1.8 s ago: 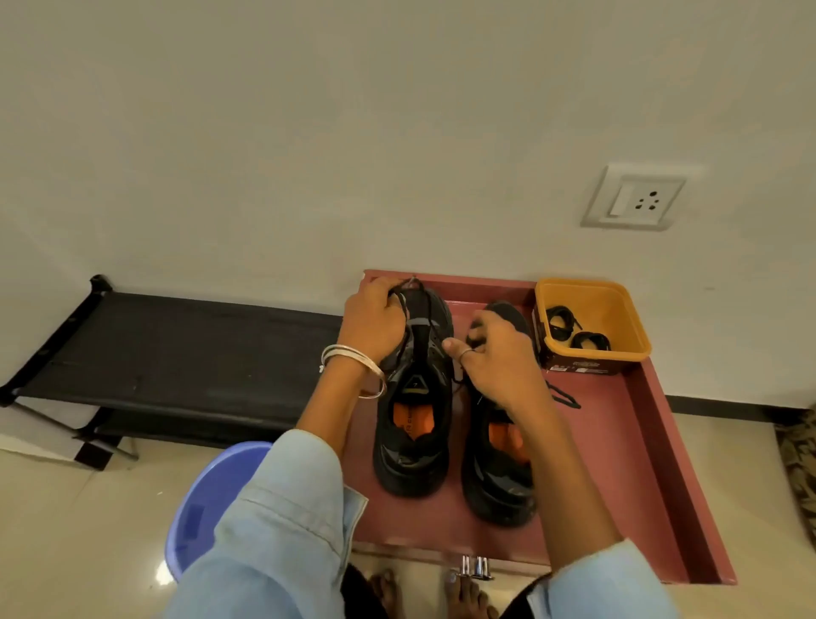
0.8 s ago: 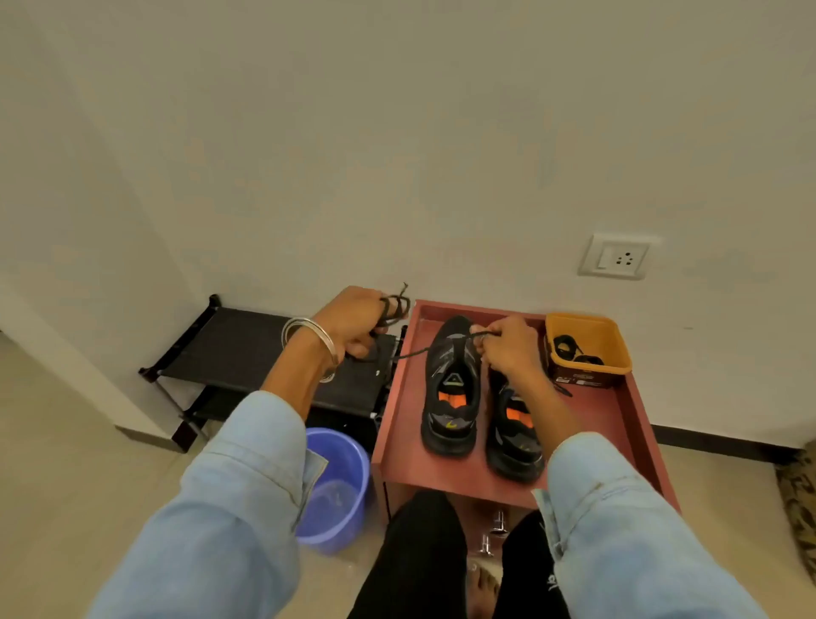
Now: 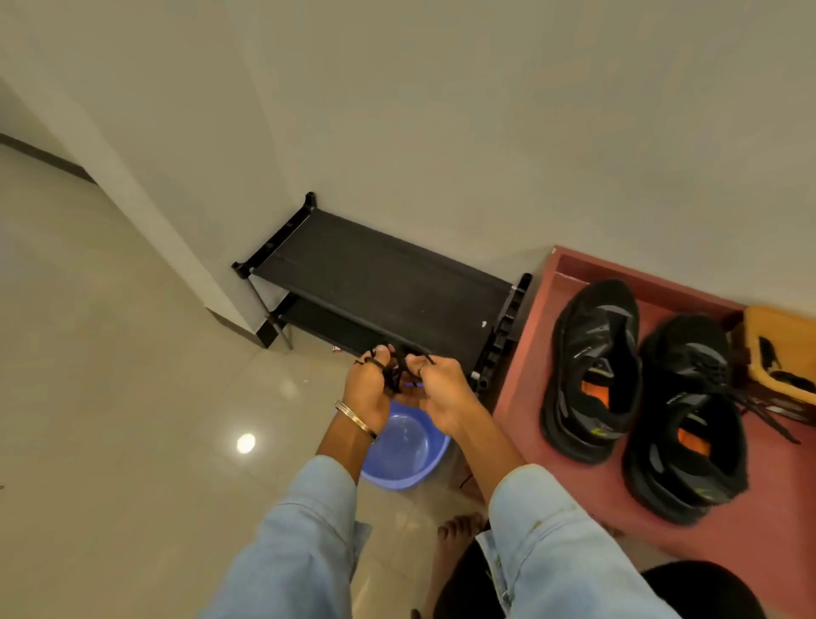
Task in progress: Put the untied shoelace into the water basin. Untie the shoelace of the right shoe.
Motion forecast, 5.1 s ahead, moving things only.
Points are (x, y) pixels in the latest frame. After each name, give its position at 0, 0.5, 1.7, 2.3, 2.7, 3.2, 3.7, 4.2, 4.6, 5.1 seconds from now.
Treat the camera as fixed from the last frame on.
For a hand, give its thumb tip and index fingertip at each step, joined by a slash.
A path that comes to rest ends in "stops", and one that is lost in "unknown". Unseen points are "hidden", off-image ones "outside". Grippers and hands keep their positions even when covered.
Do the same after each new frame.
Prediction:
black shoelace: (393, 368) (401, 431) stops
black shoelace: (768, 354) (768, 354) (768, 354) (759, 349) outside outside (654, 346) (754, 360) (755, 383) (738, 369)
left hand: (389, 351)/(402, 350) (370, 424)/(370, 412) (742, 327)/(756, 321) (736, 325)/(758, 323) outside (761, 285)/(784, 309) (715, 235)/(737, 246) (767, 328)/(773, 343) (711, 300)/(703, 231) (679, 309)/(688, 325)
right hand: (408, 361)/(397, 363) (423, 414)/(417, 412) outside/(814, 360) (766, 340)/(777, 354) outside outside (813, 390)/(804, 379) (776, 280)/(755, 299) (793, 288)/(775, 303) (778, 309)/(760, 332)

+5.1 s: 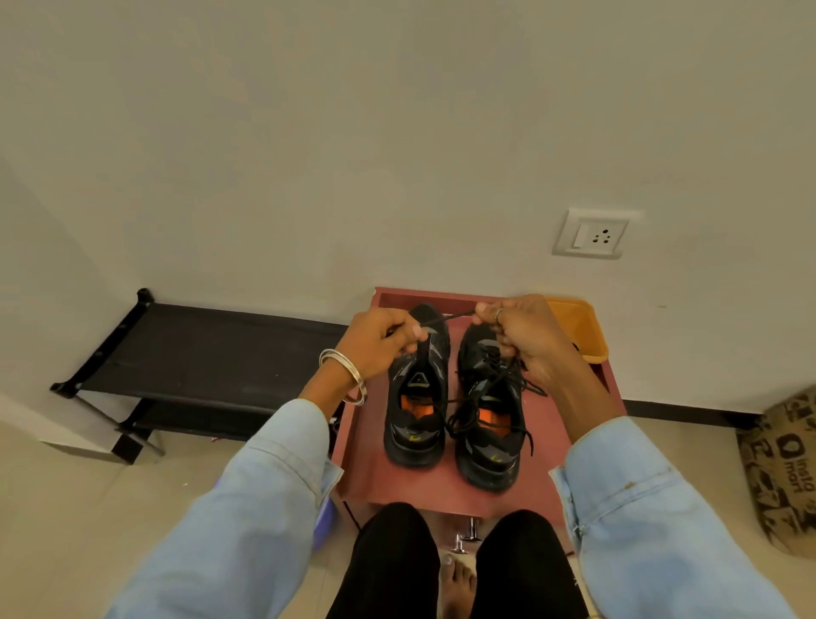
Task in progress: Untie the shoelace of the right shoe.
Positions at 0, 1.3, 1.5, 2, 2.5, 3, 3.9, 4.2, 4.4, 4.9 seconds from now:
black shoelace: (467, 357) (415, 352) (412, 352) (406, 352) (408, 352) (408, 350) (403, 350) (408, 350) stops
left hand: (415, 325)/(425, 335) (413, 353)/(403, 338) (410, 353)/(402, 339) (397, 344)/(401, 338) (400, 349)/(403, 340) stops
right hand: (479, 307)/(475, 326) (416, 343)/(409, 349) (415, 345)/(408, 350) (414, 341)/(411, 347) (414, 346)/(414, 350) (413, 342)/(416, 348) (409, 335)/(415, 342) (412, 348)/(406, 361) (416, 346)/(413, 352) (418, 349)/(410, 355)

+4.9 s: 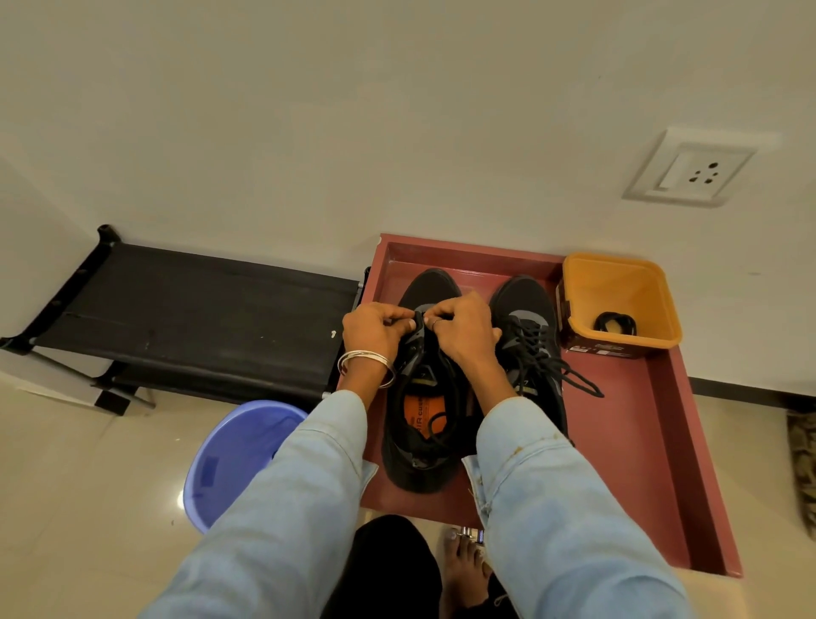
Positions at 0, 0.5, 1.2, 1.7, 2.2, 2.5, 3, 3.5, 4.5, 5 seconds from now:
black shoelace: (421, 322) (418, 323) (428, 324) (418, 321) (420, 321) (403, 294) (439, 302) (451, 304) (456, 319) (419, 304)
left hand: (411, 321)/(409, 311) (411, 324)/(408, 311) (420, 321)/(415, 311) (406, 311)/(409, 311) (398, 299)/(399, 315) (332, 210)/(339, 205) (422, 288)/(428, 267) (376, 306)/(371, 296) (422, 308)/(415, 261) (301, 281)/(306, 286)
right hand: (431, 320)/(421, 328) (430, 313)/(430, 319) (435, 321)/(425, 327) (429, 315)/(426, 322) (423, 323)/(419, 335) (423, 326)/(423, 345) (438, 287)/(435, 306) (526, 281)/(525, 312) (460, 297)/(456, 325) (531, 305)/(525, 331)

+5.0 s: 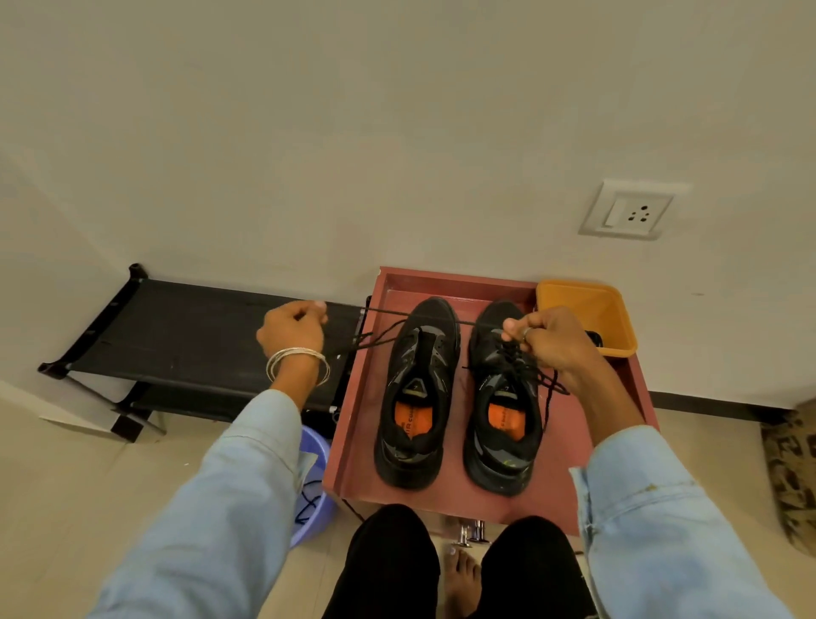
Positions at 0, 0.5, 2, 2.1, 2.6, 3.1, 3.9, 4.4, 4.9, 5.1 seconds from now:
black shoelace: (414, 319) (428, 321) (422, 347) (426, 347) (434, 347) (439, 341) (418, 339) (441, 313) (446, 306) (445, 304)
left hand: (318, 303)/(321, 307) (427, 321)/(429, 316) (423, 337)/(427, 340) (425, 338)/(428, 341) (434, 340)/(435, 342) (430, 338)/(431, 338) (422, 343)/(413, 330) (407, 311)/(416, 303) (443, 300)/(452, 301) (437, 293)/(446, 297)
right hand: (504, 318)/(501, 339) (433, 310)/(434, 329) (420, 357)/(442, 355) (426, 356)/(443, 354) (433, 355)/(434, 357) (450, 336)/(446, 344) (451, 325)/(460, 344) (469, 280)/(479, 303) (457, 290)/(455, 309) (462, 292)/(455, 288)

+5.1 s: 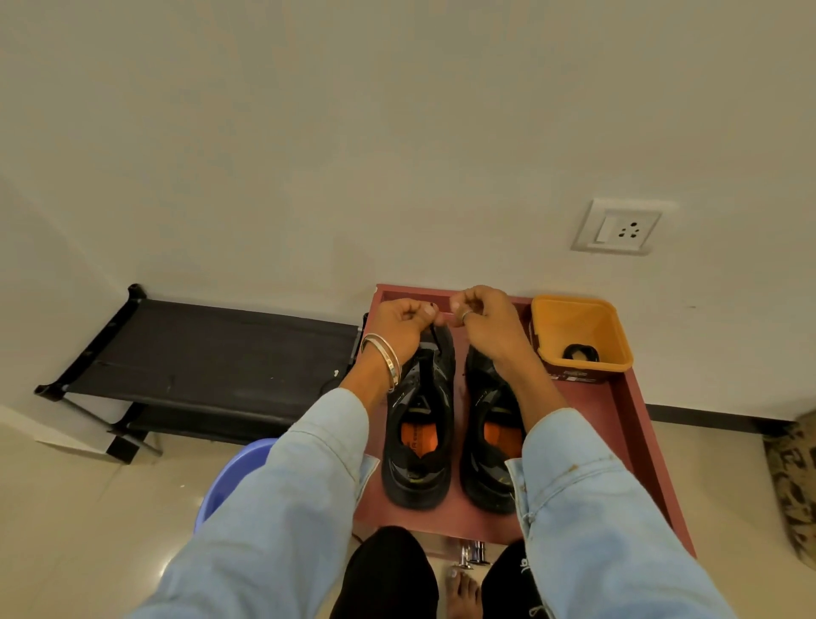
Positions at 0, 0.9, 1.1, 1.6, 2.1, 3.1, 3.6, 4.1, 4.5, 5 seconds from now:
black shoelace: (440, 322) (411, 255) (400, 269) (407, 331) (429, 237) (453, 195) (430, 277) (430, 263) (418, 291) (456, 304)
left hand: (431, 311)/(440, 315) (414, 170)/(420, 166) (364, 184)/(366, 181) (443, 362)/(422, 369) (435, 376)/(416, 371) (450, 269)/(447, 251) (429, 251)/(446, 264) (423, 209)/(438, 220) (392, 255)/(402, 269) (428, 305)/(431, 311)
right hand: (456, 309)/(449, 306) (401, 296)/(395, 281) (423, 327)/(407, 334) (430, 316)/(417, 325) (446, 200)/(429, 206) (490, 157)/(475, 150) (431, 317)/(450, 312) (407, 378)/(440, 354) (434, 264)/(427, 268) (497, 285)/(486, 288)

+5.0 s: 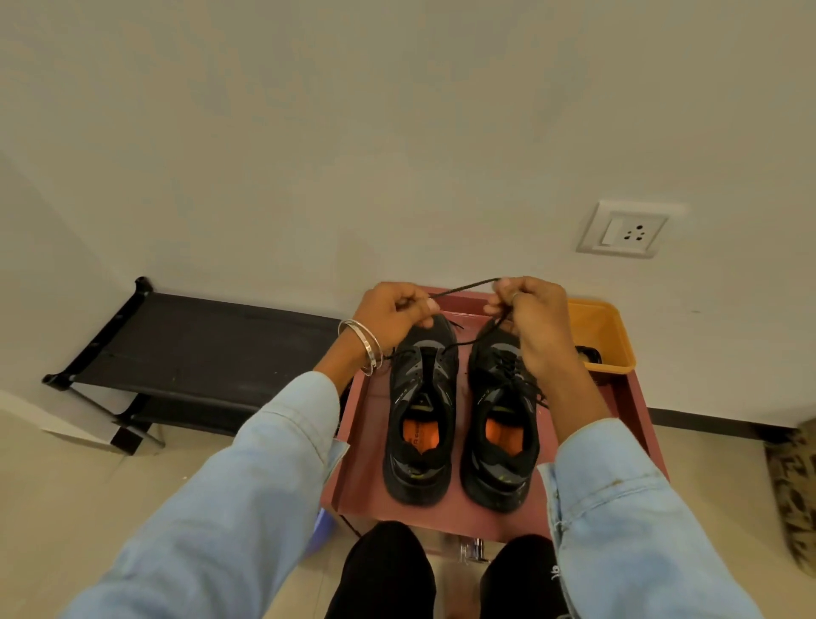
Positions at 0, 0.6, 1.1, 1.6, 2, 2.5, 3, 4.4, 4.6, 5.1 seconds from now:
black shoelace: (462, 304) (447, 316) (416, 350) (414, 349) (414, 348) (413, 350) (412, 352) (413, 354) (398, 333) (383, 288)
left hand: (433, 304)/(436, 309) (421, 308)/(422, 318) (402, 354)/(398, 342) (412, 360)/(413, 352) (431, 369)/(413, 354) (415, 362)/(411, 350) (405, 354)/(406, 349) (406, 353)/(404, 363) (386, 313)/(392, 317) (341, 191)/(343, 201)
right hand: (502, 286)/(492, 288) (470, 308)/(466, 320) (431, 359)/(433, 322) (419, 365)/(417, 351) (439, 356)/(433, 357) (427, 357)/(425, 361) (423, 357)/(416, 360) (425, 400)/(454, 366) stops

